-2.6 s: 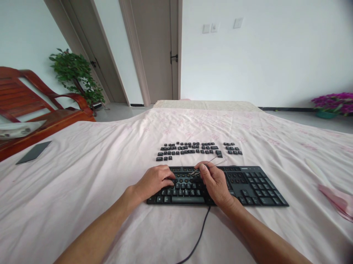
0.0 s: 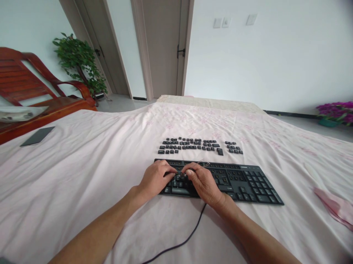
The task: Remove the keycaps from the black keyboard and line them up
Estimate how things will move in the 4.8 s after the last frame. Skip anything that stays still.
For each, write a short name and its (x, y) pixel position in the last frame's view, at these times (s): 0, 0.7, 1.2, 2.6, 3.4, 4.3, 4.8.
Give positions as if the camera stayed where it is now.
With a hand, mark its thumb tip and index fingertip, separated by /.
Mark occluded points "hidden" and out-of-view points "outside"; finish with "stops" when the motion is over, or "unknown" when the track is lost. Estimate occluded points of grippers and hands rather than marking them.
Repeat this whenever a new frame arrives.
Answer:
wire keycap puller: (194, 169) (184, 171) (185, 172) (197, 167) (200, 164) (210, 161) (211, 162)
black keycap: hidden hidden hidden (172, 170) (174, 171) (180, 150) (180, 151)
left hand: (174, 173)/(177, 173) (175, 176)/(176, 178) (181, 177)/(179, 179) (175, 170)/(177, 168) (177, 171)/(177, 169) (182, 153)/(183, 151) (182, 154)/(182, 151)
right hand: (188, 169)/(183, 172) (175, 174)/(173, 176) (180, 174)/(177, 178) (190, 166)/(184, 168) (194, 163)/(188, 165) (209, 160)/(201, 161) (208, 161)/(201, 163)

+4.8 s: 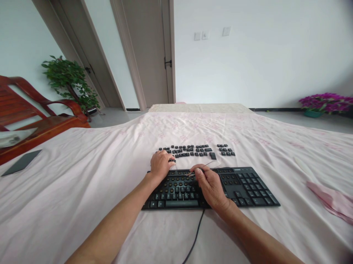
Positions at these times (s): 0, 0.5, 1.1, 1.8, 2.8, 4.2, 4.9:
wire keycap puller: (201, 169) (194, 174) (181, 182) (182, 183) (192, 175) (196, 172) (196, 171)
black keycap: hidden hidden hidden hidden (175, 186) (169, 181) (167, 183)
left hand: (174, 163)/(174, 160) (173, 170)/(174, 168) (171, 189)/(174, 188) (179, 190)/(176, 190) (174, 187)/(177, 185) (169, 182)/(171, 181) (168, 184)/(168, 182)
right hand: (197, 169)/(191, 171) (189, 174)/(184, 178) (173, 186)/(172, 190) (176, 185)/(174, 189) (188, 174)/(183, 178) (190, 173)/(185, 176) (194, 171)/(188, 174)

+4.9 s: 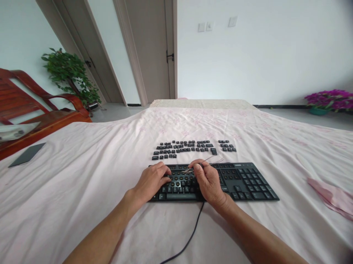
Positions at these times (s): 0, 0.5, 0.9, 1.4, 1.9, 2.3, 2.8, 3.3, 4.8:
wire keycap puller: (197, 165) (200, 165) (202, 165) (202, 166) (196, 165) (193, 176) (186, 178) (188, 178) (214, 161)
black keycap: (168, 176) (172, 161) (178, 154) stops
left hand: (169, 178)/(170, 175) (174, 163)/(174, 160) (181, 157)/(180, 154) (181, 158)/(180, 157) (174, 172)/(175, 168) (176, 176)/(180, 175) (181, 185)/(181, 186) (185, 185)/(183, 186) (182, 182)/(184, 179)
right hand: (196, 165)/(190, 168) (197, 164)/(192, 167) (199, 164)/(192, 167) (199, 164)/(192, 167) (192, 164)/(188, 169) (187, 176)/(184, 181) (179, 185)/(177, 187) (183, 181)/(181, 186) (209, 158)/(203, 162)

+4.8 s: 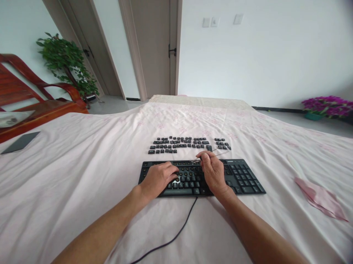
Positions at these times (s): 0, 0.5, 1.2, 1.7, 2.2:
wire keycap puller: (208, 157) (208, 157) (208, 157) (209, 157) (201, 161)
black keycap: (176, 173) (175, 166) (181, 149) stops
left hand: (176, 175)/(178, 172) (176, 168)/(176, 165) (182, 152)/(181, 149) (181, 153)/(180, 150) (182, 161)/(182, 160)
right hand: (204, 154)/(198, 157) (205, 153)/(198, 157) (206, 153)/(199, 158) (206, 153)/(198, 158) (197, 160)/(191, 165)

